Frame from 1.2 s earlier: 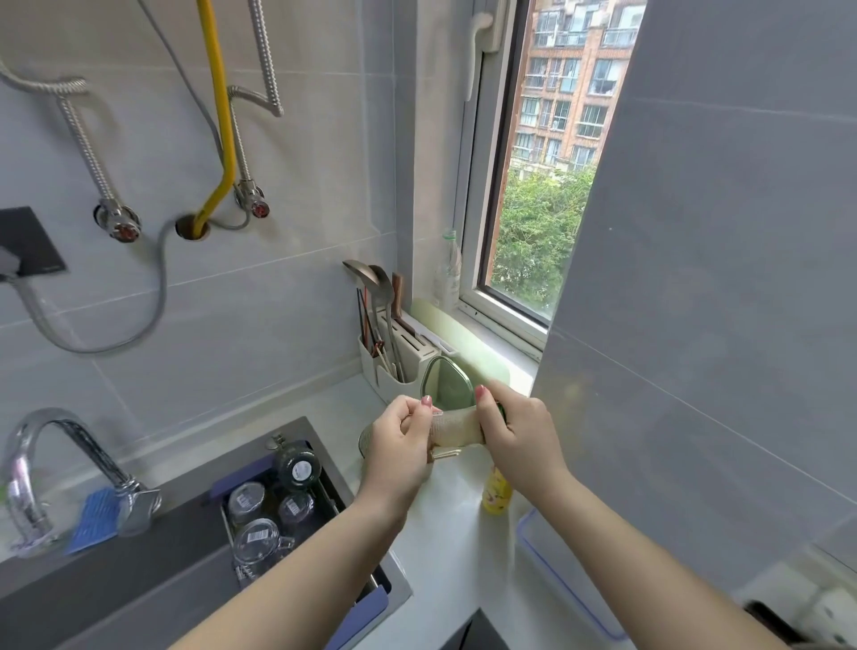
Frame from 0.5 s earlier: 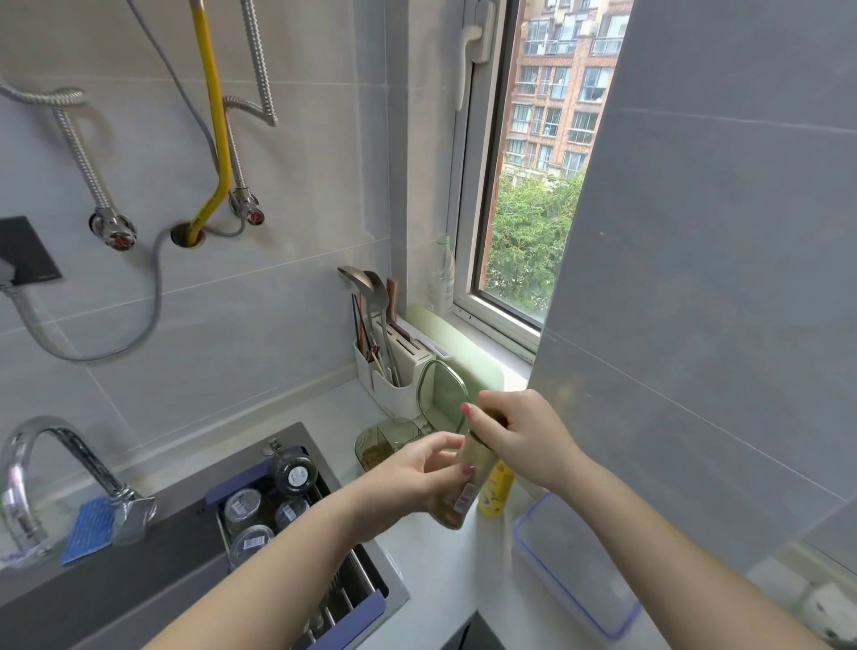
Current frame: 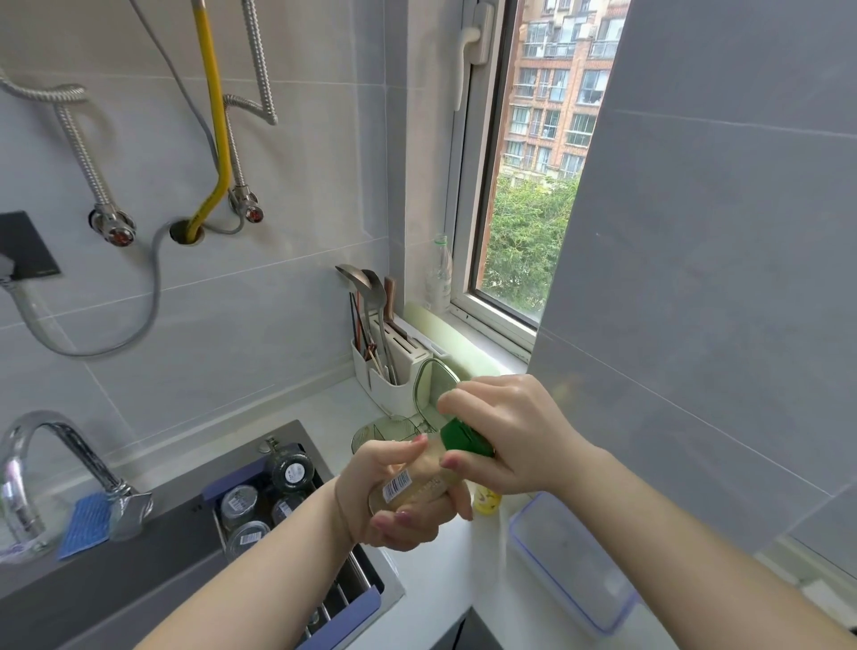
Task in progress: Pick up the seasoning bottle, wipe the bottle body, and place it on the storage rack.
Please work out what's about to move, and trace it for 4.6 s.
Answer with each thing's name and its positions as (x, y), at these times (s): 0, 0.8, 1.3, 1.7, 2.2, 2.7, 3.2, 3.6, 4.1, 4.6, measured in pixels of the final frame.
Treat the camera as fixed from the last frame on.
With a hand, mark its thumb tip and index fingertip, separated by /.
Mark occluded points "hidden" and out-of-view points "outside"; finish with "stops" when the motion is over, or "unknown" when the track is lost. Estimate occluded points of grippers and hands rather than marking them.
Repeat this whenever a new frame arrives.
seasoning bottle with green cap: (426, 470) (458, 449) (441, 438) (437, 438) (459, 448) (479, 434) (429, 422) (293, 491) outside outside
left hand: (449, 435)/(487, 506) (469, 465)/(454, 438) (456, 417)/(481, 449) (452, 412)/(481, 466) (486, 417)/(485, 454) (481, 446)/(466, 415) (456, 430)/(450, 426) (305, 473)/(308, 461) outside unknown
right hand: (441, 429)/(452, 413) (472, 408)/(482, 437) (479, 355)/(468, 394) (453, 376)/(465, 408) (476, 370)/(496, 407) (488, 392)/(505, 422) (436, 400)/(430, 405) (275, 453)/(267, 428) outside unknown

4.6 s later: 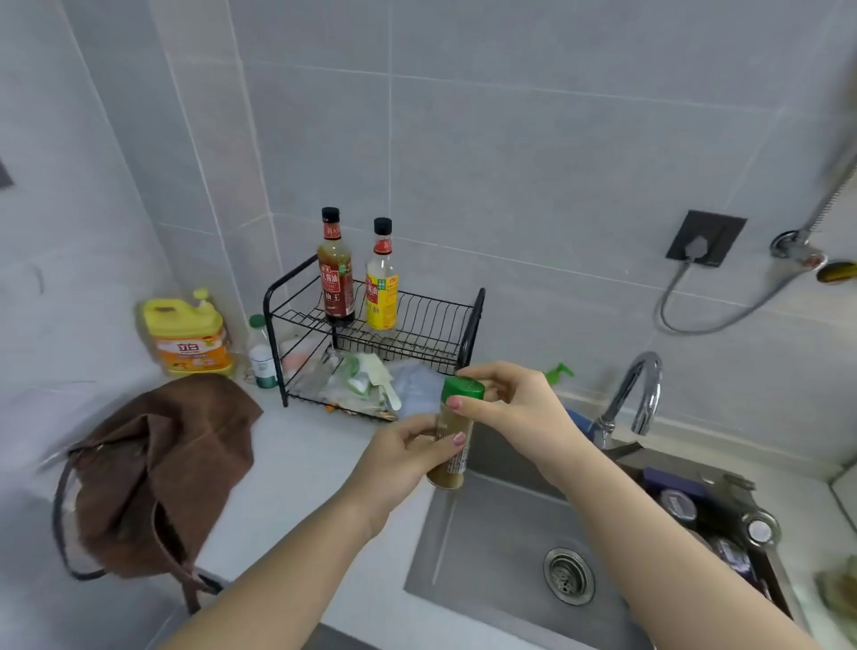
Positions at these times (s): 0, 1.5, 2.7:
seasoning bottle with green cap: (453, 433) (426, 312) (419, 307)
left hand: (459, 439)/(465, 433) (432, 320)/(426, 309) (408, 298)/(411, 292)
right hand: (451, 402)/(457, 378) (420, 310)/(425, 291) (441, 279)/(437, 277)

